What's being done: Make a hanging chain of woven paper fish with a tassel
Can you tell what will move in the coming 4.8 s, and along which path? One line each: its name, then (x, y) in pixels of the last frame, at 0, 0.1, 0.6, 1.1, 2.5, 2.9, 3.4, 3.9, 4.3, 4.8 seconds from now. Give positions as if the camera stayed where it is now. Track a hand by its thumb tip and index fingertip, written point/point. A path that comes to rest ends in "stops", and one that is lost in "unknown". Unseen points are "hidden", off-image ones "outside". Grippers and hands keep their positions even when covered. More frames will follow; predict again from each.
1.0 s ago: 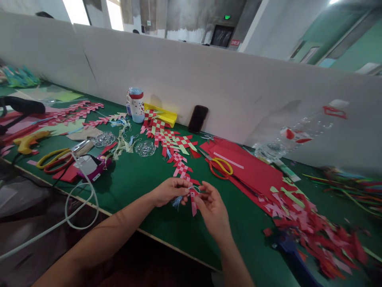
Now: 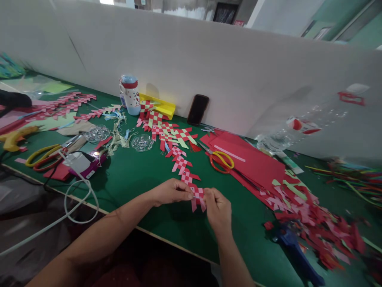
red and pink woven paper fish chain: (186, 175) (187, 175) (187, 177) (186, 175) (175, 171) stops
light blue tassel: hidden hidden (207, 206) (232, 238) (232, 239) (218, 231) (195, 238) (193, 255) (205, 241) (219, 225)
left hand: (197, 196)/(192, 201) (196, 193)/(191, 199) (191, 196)/(189, 199) (176, 148)/(172, 143) (168, 140)/(166, 133) (207, 210)/(212, 202) (211, 225)/(206, 230) (210, 238)/(197, 242) (208, 238)/(197, 240) (204, 225)/(200, 227)
right hand: (207, 188)/(208, 203) (208, 191)/(205, 193) (227, 206)/(222, 209) (238, 215)/(234, 216) (236, 214)/(231, 213) (217, 217)/(212, 213) (211, 221)/(209, 223) (211, 230)/(214, 248) (208, 227)/(214, 248) (204, 228)/(202, 214)

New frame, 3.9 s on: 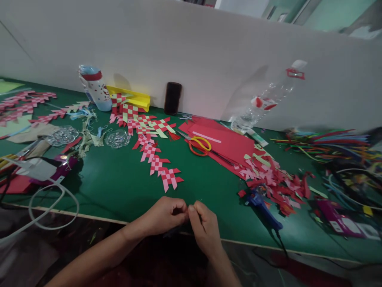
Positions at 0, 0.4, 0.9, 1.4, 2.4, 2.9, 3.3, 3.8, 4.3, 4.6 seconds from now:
red and pink woven paper fish chain: (158, 163) (158, 163) (158, 163) (158, 163) (157, 161) (164, 154) (163, 142) (167, 189) stops
light blue tassel: (173, 231) (184, 216) (196, 200) (206, 187) (214, 193) (211, 192) stops
left hand: (190, 213)/(179, 219) (188, 214)/(179, 218) (182, 203)/(179, 206) (146, 155)/(149, 147) (147, 135)/(144, 136) (158, 117)/(151, 120) (151, 132)/(151, 129) (146, 186)/(156, 181) (181, 214)/(185, 191) (181, 215)/(185, 191)
right hand: (191, 206)/(194, 221) (188, 204)/(194, 221) (183, 206)/(182, 195) (204, 190)/(201, 184) (208, 191)/(206, 182) (175, 166)/(177, 153) (191, 160)/(189, 158) (218, 193)/(213, 186) (203, 197)/(199, 186) (194, 198)/(190, 189)

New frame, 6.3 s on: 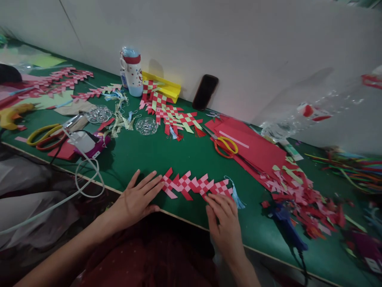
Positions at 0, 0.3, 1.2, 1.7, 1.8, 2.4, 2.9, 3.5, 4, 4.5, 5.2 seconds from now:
red and pink woven paper fish chain: (190, 184) (190, 184) (197, 184) (184, 175) stops
light blue tassel: (236, 197) (236, 197) (236, 197) (241, 199) (238, 198) (229, 185) (204, 212) (201, 225) (203, 225) (208, 227) (205, 224)
left hand: (159, 205)/(166, 184) (158, 208)/(167, 187) (181, 172)/(181, 174) (178, 137)/(176, 131) (175, 140)/(173, 129) (193, 193)/(202, 190) (192, 213)/(192, 218) (189, 220)/(191, 224) (190, 220)/(190, 225) (186, 212)/(188, 219) (184, 214)/(190, 208)
right hand: (207, 206)/(203, 194) (190, 254)/(186, 250) (218, 199)/(217, 185) (232, 191)/(228, 181) (243, 192)/(238, 184) (232, 186)/(229, 189) (207, 213)/(203, 218) (201, 225)/(195, 225) (204, 225)/(199, 226) (201, 221)/(197, 222) (201, 215)/(196, 216)

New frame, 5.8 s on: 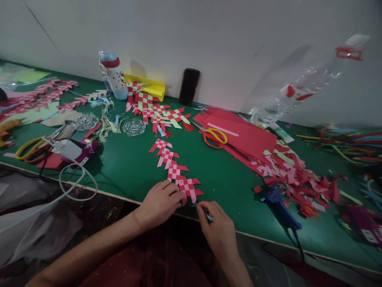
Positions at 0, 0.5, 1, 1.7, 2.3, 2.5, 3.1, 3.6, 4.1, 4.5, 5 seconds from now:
red and pink woven paper fish chain: (174, 169) (174, 170) (176, 170) (186, 163) (175, 176) (169, 178) (169, 178) (169, 180) (174, 160) stops
light blue tassel: (209, 217) (215, 215) (212, 214) (256, 196) (231, 196) (227, 206) (212, 209) (212, 211) (214, 208) (200, 200) (186, 198)
left hand: (179, 202)/(183, 199) (160, 139)/(160, 133) (157, 145)/(159, 143) (153, 147)/(156, 153) (165, 193)/(169, 180) (158, 178)/(164, 172) (153, 150)/(158, 139) (156, 148)/(160, 147) (168, 128)/(171, 122) (188, 189)/(196, 185) (177, 197)/(178, 203)
right hand: (201, 205)/(198, 208) (207, 206)/(204, 199) (205, 207)/(200, 203) (260, 199)/(258, 195) (230, 199)/(230, 194) (218, 201)/(216, 195) (206, 205)/(203, 202) (206, 207)/(202, 202) (208, 204)/(205, 198) (196, 198)/(195, 187) (190, 198)/(181, 194)

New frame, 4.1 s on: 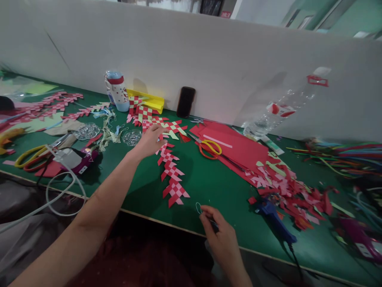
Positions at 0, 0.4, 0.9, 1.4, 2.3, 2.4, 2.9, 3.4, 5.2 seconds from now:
light blue tassel: (209, 218) (195, 209) (181, 208) (177, 214) (175, 209) (175, 211) (174, 210) (178, 206) (182, 212)
blue hot glue gun: (275, 219) (275, 219) (275, 219) (275, 219) (275, 219) (275, 219) (275, 219) (275, 219) (300, 221)
left hand: (166, 139)/(169, 133) (183, 199)/(191, 194) (173, 207)/(174, 213) (171, 213)/(168, 219) (171, 205)/(173, 217) (172, 211)/(171, 220) (170, 210)/(173, 210) (174, 196)/(174, 198) (176, 194)/(176, 198)
right hand: (203, 214)/(200, 208) (191, 207)/(190, 196) (185, 208)/(177, 203) (178, 213)/(175, 215) (178, 211)/(173, 211) (177, 212)/(173, 212) (178, 211)/(174, 209) (182, 211)/(178, 208) (282, 217)/(279, 214)

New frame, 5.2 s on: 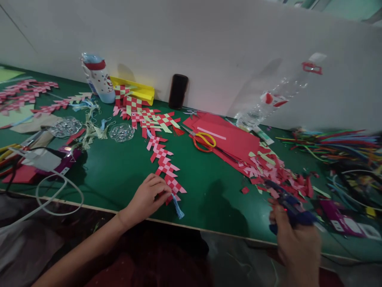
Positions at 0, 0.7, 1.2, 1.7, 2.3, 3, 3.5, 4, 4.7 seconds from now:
light blue tassel: (178, 209) (178, 198) (178, 201) (178, 203) (178, 212) (174, 204) stops
blue hot glue gun: (291, 209) (208, 211) (208, 213) (208, 213) (250, 202) stops
right hand: (275, 206)/(271, 203) (211, 217)/(207, 206) (208, 218)/(206, 207) (208, 219)/(207, 208) (258, 205)/(262, 185) (177, 204)/(174, 205) stops

